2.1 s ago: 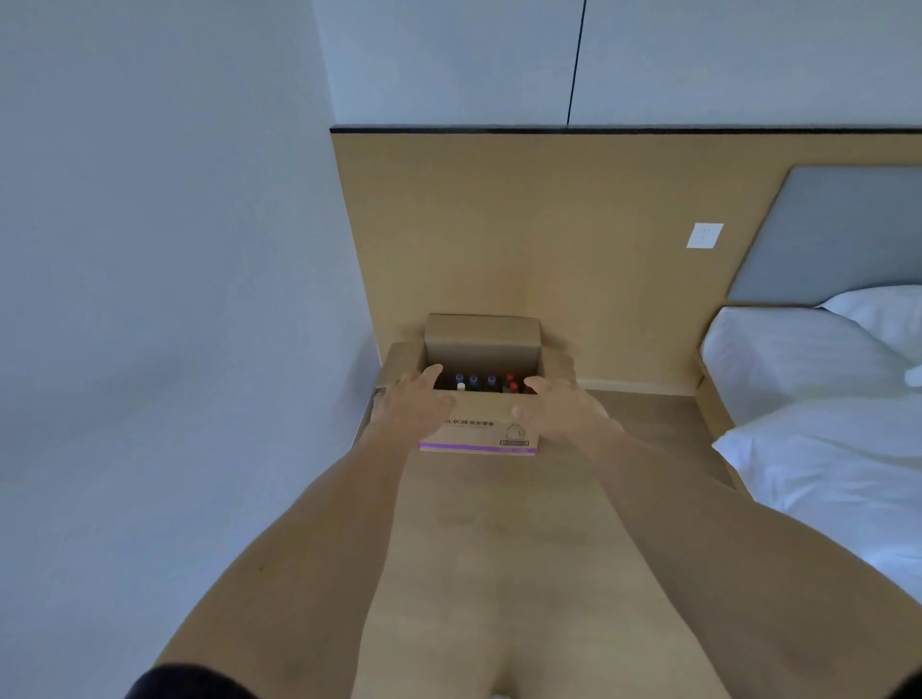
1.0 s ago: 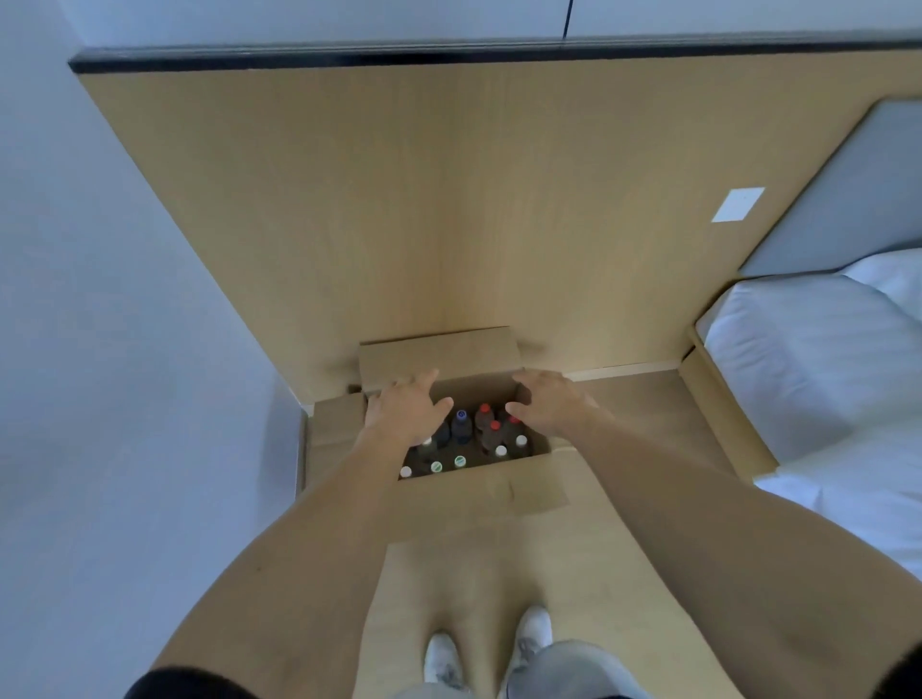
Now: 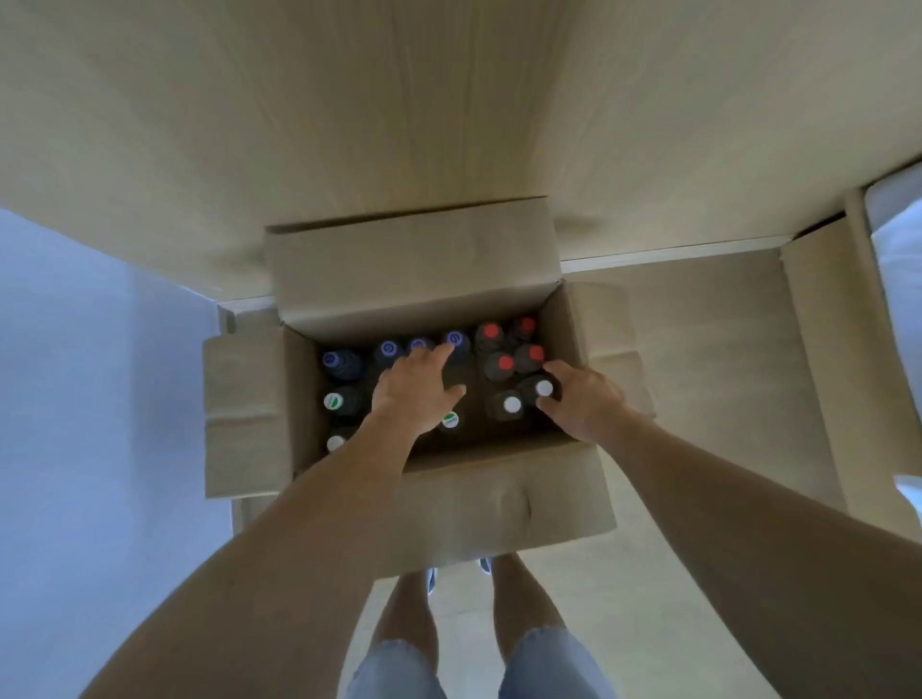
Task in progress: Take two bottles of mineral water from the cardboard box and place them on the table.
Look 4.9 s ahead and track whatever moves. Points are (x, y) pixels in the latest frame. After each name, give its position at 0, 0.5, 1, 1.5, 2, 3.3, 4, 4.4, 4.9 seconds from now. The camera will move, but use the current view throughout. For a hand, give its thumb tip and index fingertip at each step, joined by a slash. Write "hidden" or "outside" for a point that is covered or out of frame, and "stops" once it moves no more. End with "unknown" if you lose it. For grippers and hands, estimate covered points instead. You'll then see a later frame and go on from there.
red-capped water bottle: (498, 366) (498, 366) (494, 367) (464, 375) (467, 377) (352, 220) (363, 193) (576, 181) outside
red-capped water bottle: (529, 357) (529, 357) (522, 358) (518, 360) (508, 362) (457, 241) (479, 205) (697, 184) outside
left hand: (463, 385)/(449, 341) (489, 389)/(493, 351) (497, 373)/(496, 352) (463, 381)/(464, 364) (466, 385)/(469, 356) (360, 118)/(355, 152) (389, 139)/(379, 167) (640, 87)/(599, 141) outside
right hand: (536, 396)/(546, 361) (522, 389)/(529, 359) (522, 382)/(537, 340) (522, 365)/(523, 347) (504, 374)/(505, 350) (461, 144)/(460, 170) (457, 135)/(451, 156) (763, 45)/(705, 95) outside

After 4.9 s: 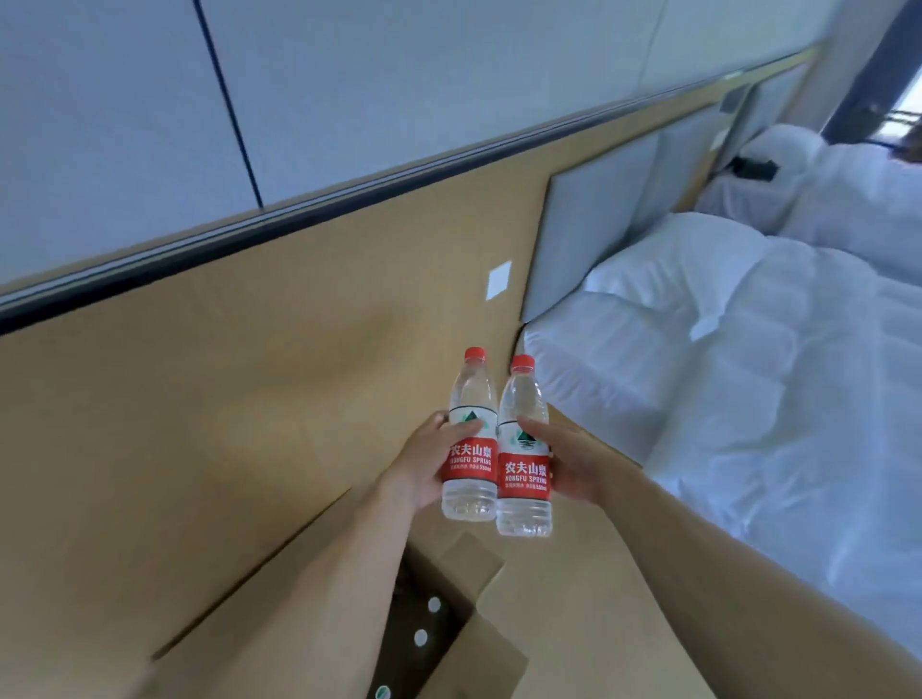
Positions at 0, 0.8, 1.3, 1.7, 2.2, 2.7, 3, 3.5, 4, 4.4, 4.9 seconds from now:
red-capped water bottle: (471, 440) outside hidden hidden hidden hidden hidden hidden hidden hidden hidden
red-capped water bottle: (523, 451) outside hidden hidden hidden hidden hidden hidden hidden hidden hidden
left hand: (484, 430)/(472, 422) outside unknown
right hand: (511, 424)/(507, 430) outside unknown

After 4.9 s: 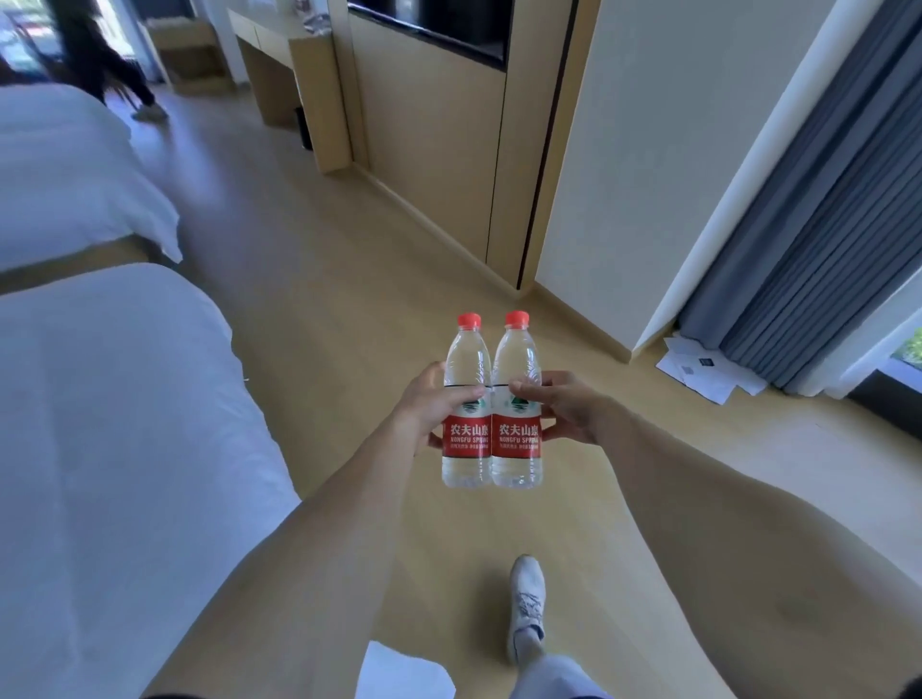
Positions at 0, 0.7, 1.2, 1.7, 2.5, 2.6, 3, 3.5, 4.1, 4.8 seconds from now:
red-capped water bottle: (467, 405) (429, 249) (362, 191) (323, 162) (269, 110) (264, 107) (232, 85) (209, 72) (187, 48) (170, 23)
red-capped water bottle: (516, 404) (462, 248) (391, 193) (350, 163) (290, 106) (285, 103) (250, 79) (226, 67) (203, 45) (183, 19)
left hand: (487, 390)/(468, 369) (441, 232)/(422, 231) (369, 177)/(359, 181) (329, 149)/(321, 153) (274, 99)/(263, 102) (269, 96)/(258, 99) (235, 75)/(226, 77) (212, 63)/(205, 66) (190, 39)/(180, 42) (172, 16)/(167, 17)
right hand: (508, 390)/(508, 395) (454, 235)/(450, 246) (384, 182)/(385, 193) (343, 152)/(345, 163) (282, 95)/(284, 107) (277, 92)/(281, 103) (242, 69)/(248, 79) (218, 57)/(224, 67) (196, 35)/(201, 46) (177, 11)/(183, 19)

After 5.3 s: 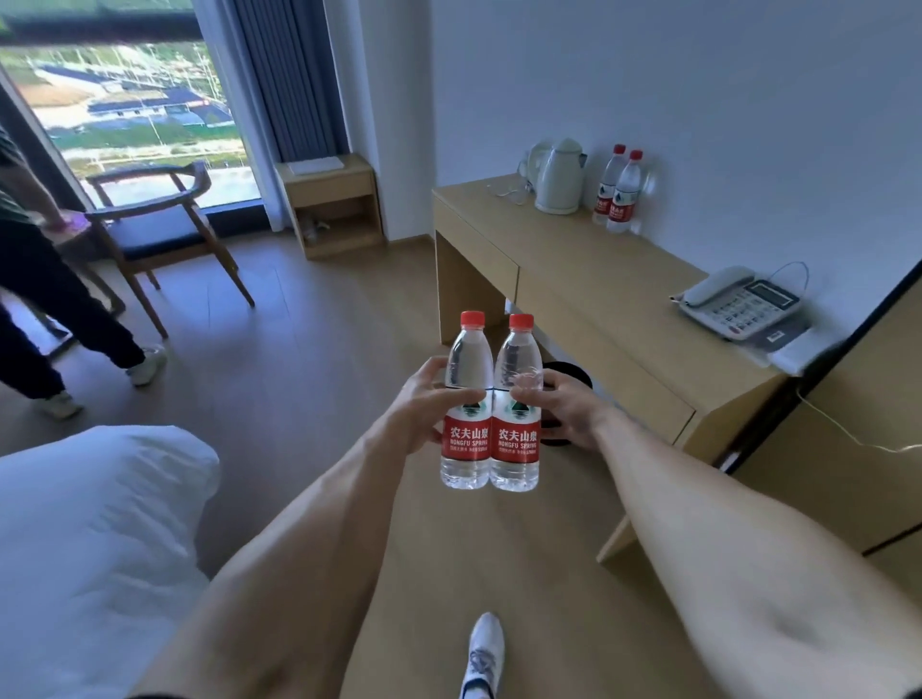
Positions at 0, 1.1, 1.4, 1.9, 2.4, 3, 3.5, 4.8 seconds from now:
red-capped water bottle: (467, 405) (542, 244) (554, 224) (585, 209) (617, 208) (631, 209) (629, 200) (638, 196)
red-capped water bottle: (516, 406) (567, 247) (574, 227) (606, 217) (636, 209) (649, 210) (645, 202) (642, 193)
left hand: (485, 394)/(465, 366) (549, 229)/(548, 220) (556, 212)/(561, 205) (587, 199)/(598, 188) (614, 203)/(627, 189) (623, 207)/(640, 189) (630, 188)/(643, 173) (653, 167)/(662, 166)
right hand: (506, 391)/(511, 380) (562, 232)/(572, 237) (570, 215)/(583, 219) (601, 213)/(616, 210) (627, 208)/(648, 201) (637, 215)/(659, 207) (648, 198)/(669, 190) (657, 183)/(668, 174)

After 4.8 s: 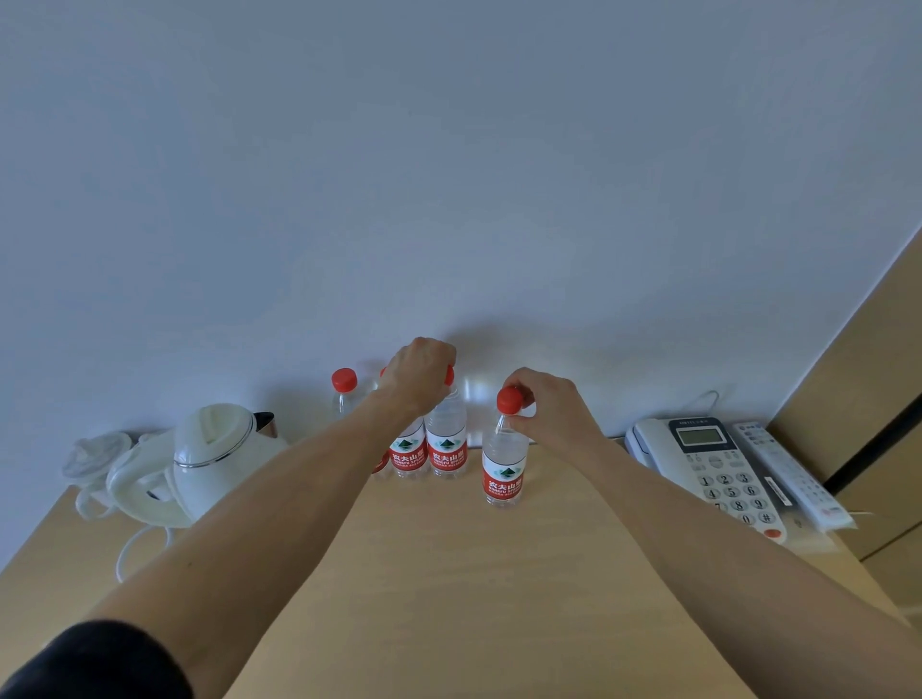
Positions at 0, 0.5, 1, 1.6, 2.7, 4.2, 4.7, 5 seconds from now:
red-capped water bottle: (506, 451) (504, 450) (495, 420) (487, 415) (482, 419) hidden hidden hidden
left hand: (439, 379)/(444, 364) (442, 381)/(444, 361) (441, 393)/(448, 360) (441, 404)/(449, 362) (446, 358)/(433, 325) unknown
right hand: (510, 419)/(509, 394) (509, 417)/(509, 395) (503, 390)/(500, 372) (492, 388)/(489, 365) (523, 364)/(539, 334) unknown

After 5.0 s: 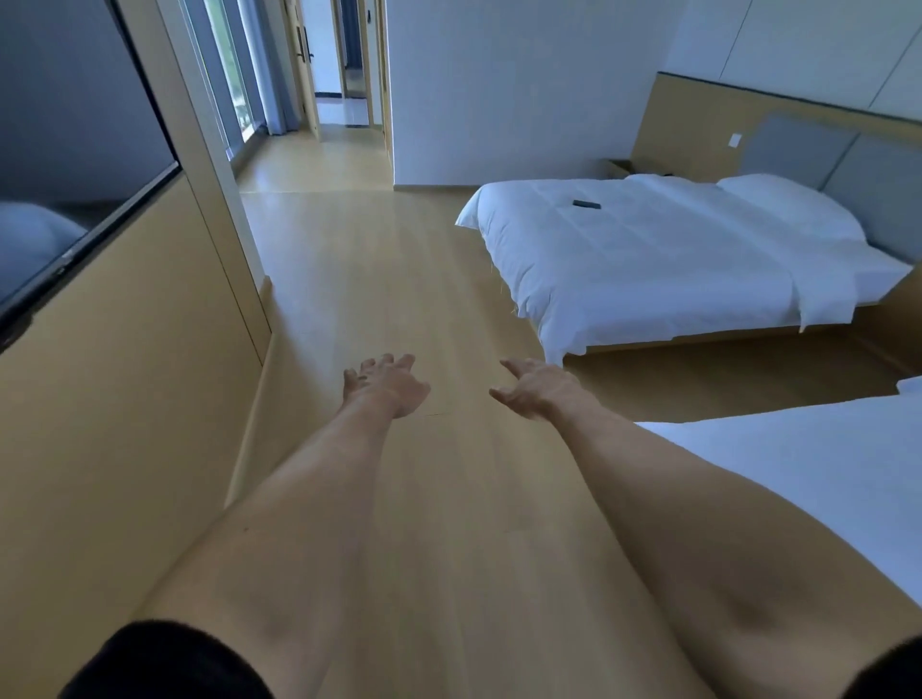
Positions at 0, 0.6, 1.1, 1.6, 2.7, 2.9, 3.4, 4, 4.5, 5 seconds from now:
left hand: (421, 383)/(408, 357) (410, 269)/(400, 258) (411, 209)/(402, 202) (391, 164)/(384, 161) (393, 131)/(389, 129) (391, 128)/(388, 127) (392, 112)/(392, 110) (414, 101)/(413, 101) (448, 101)/(450, 101) (478, 97)/(483, 97)
right hand: (491, 387)/(505, 357) (462, 270)/(471, 259) (449, 208)/(454, 201) (418, 166)/(425, 162) (413, 135)/(418, 133) (411, 131)/(416, 128) (408, 115)/(414, 113) (423, 107)/(429, 106) (457, 105)/(464, 105) (486, 102)/(494, 102)

